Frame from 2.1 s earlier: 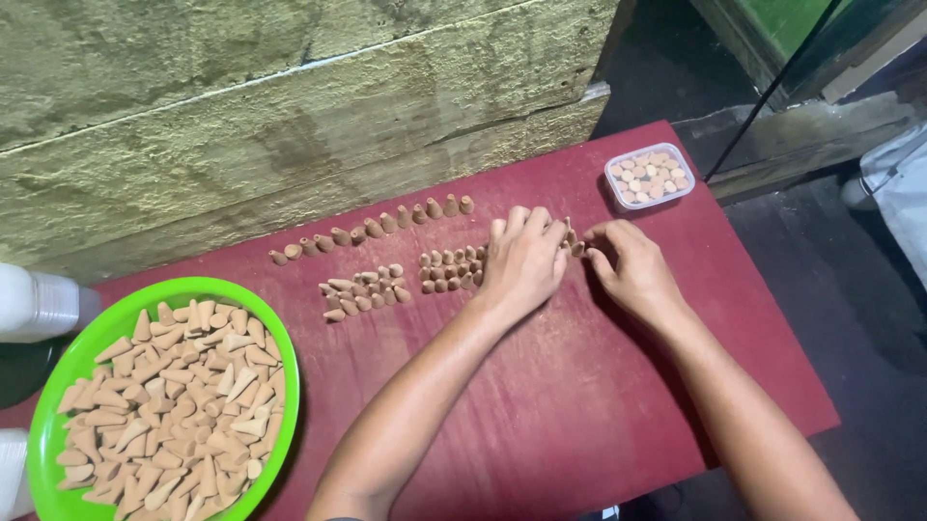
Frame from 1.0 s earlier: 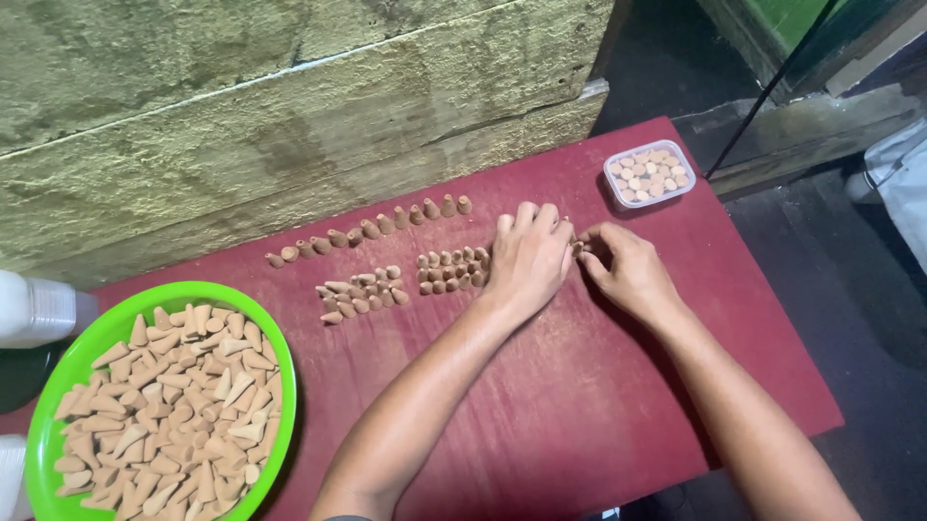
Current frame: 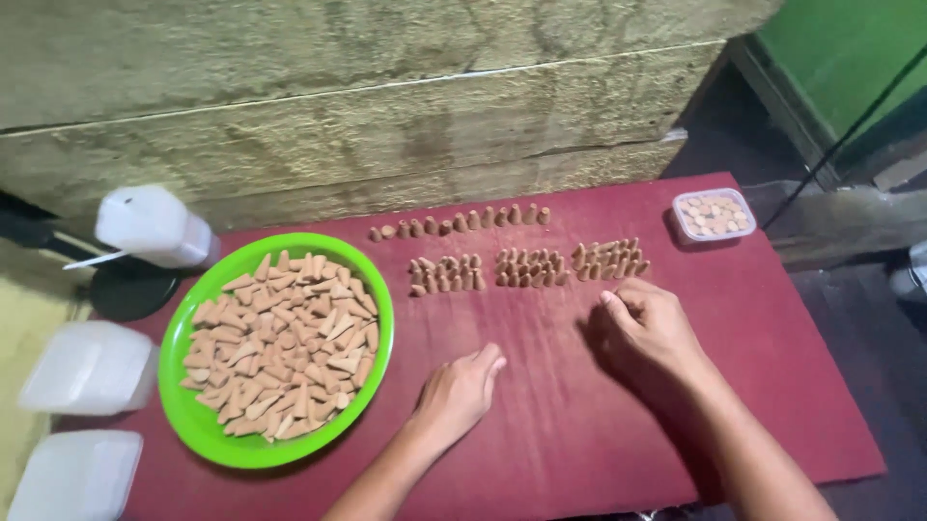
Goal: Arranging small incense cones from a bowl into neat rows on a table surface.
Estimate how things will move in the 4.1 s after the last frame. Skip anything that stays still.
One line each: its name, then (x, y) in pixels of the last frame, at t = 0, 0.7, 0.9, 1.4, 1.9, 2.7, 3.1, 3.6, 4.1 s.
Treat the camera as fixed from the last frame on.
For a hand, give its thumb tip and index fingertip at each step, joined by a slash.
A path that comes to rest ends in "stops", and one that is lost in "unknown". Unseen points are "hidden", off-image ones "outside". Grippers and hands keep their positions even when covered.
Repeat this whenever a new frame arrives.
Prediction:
left hand: (501, 366)/(489, 369) (270, 470)/(267, 467) (196, 452)/(204, 429) (182, 398)/(142, 371) (188, 403)/(158, 367) (308, 378)/(295, 324) (255, 336)/(265, 307) (253, 362)/(248, 319) (283, 326)/(274, 295)
right hand: (606, 294)/(626, 325) (328, 342)/(319, 309) (269, 372)/(267, 310) (203, 351)/(198, 307) (294, 368)/(302, 349) (303, 410)/(320, 395) (306, 402)/(311, 390) (310, 407)/(319, 394) (309, 412)/(326, 400)

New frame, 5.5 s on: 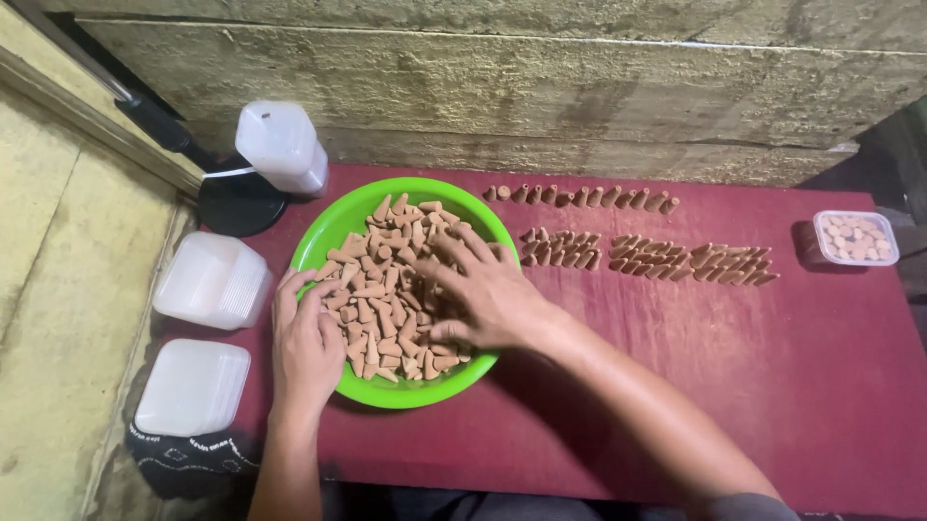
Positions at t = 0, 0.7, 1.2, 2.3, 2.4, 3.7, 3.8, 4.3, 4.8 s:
small brown incense cone: hidden hidden hidden hidden hidden (352, 273) (338, 292) (311, 292) (288, 296)
left hand: (317, 315)/(335, 287) (323, 317)/(339, 284) (436, 320)/(421, 246) (321, 311)/(321, 275) (320, 311)/(321, 277) (339, 281)/(342, 255) (345, 300)/(349, 280) (317, 298)/(295, 275) (290, 302)/(260, 275)
right hand: (427, 344)/(411, 264) (443, 248)/(437, 231) (477, 249)/(454, 231) (412, 295)/(424, 235) (383, 326)/(390, 271) (425, 352)/(441, 356) (425, 356)/(440, 357) (388, 370)/(370, 339) (410, 276)/(414, 265)

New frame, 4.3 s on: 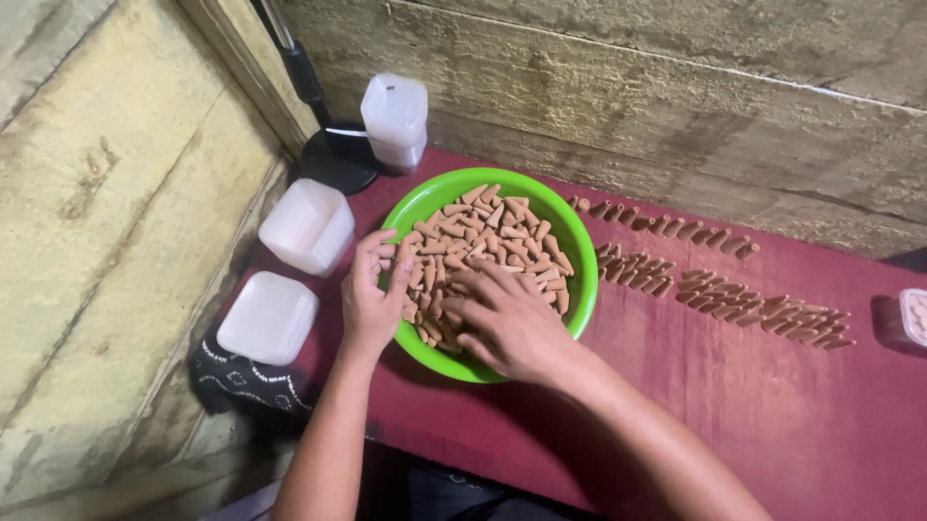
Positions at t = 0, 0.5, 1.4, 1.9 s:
small brown incense cone: (401, 252) (380, 250) (390, 250) (409, 254)
small brown incense cone: hidden hidden (445, 230) (542, 255)
left hand: (404, 259)/(391, 233) (381, 257)/(361, 226) (394, 256)/(372, 229) (417, 262)/(411, 250)
right hand: (457, 340)/(445, 307) (489, 260)/(494, 250) (448, 243)/(451, 230) (545, 257)/(550, 250)

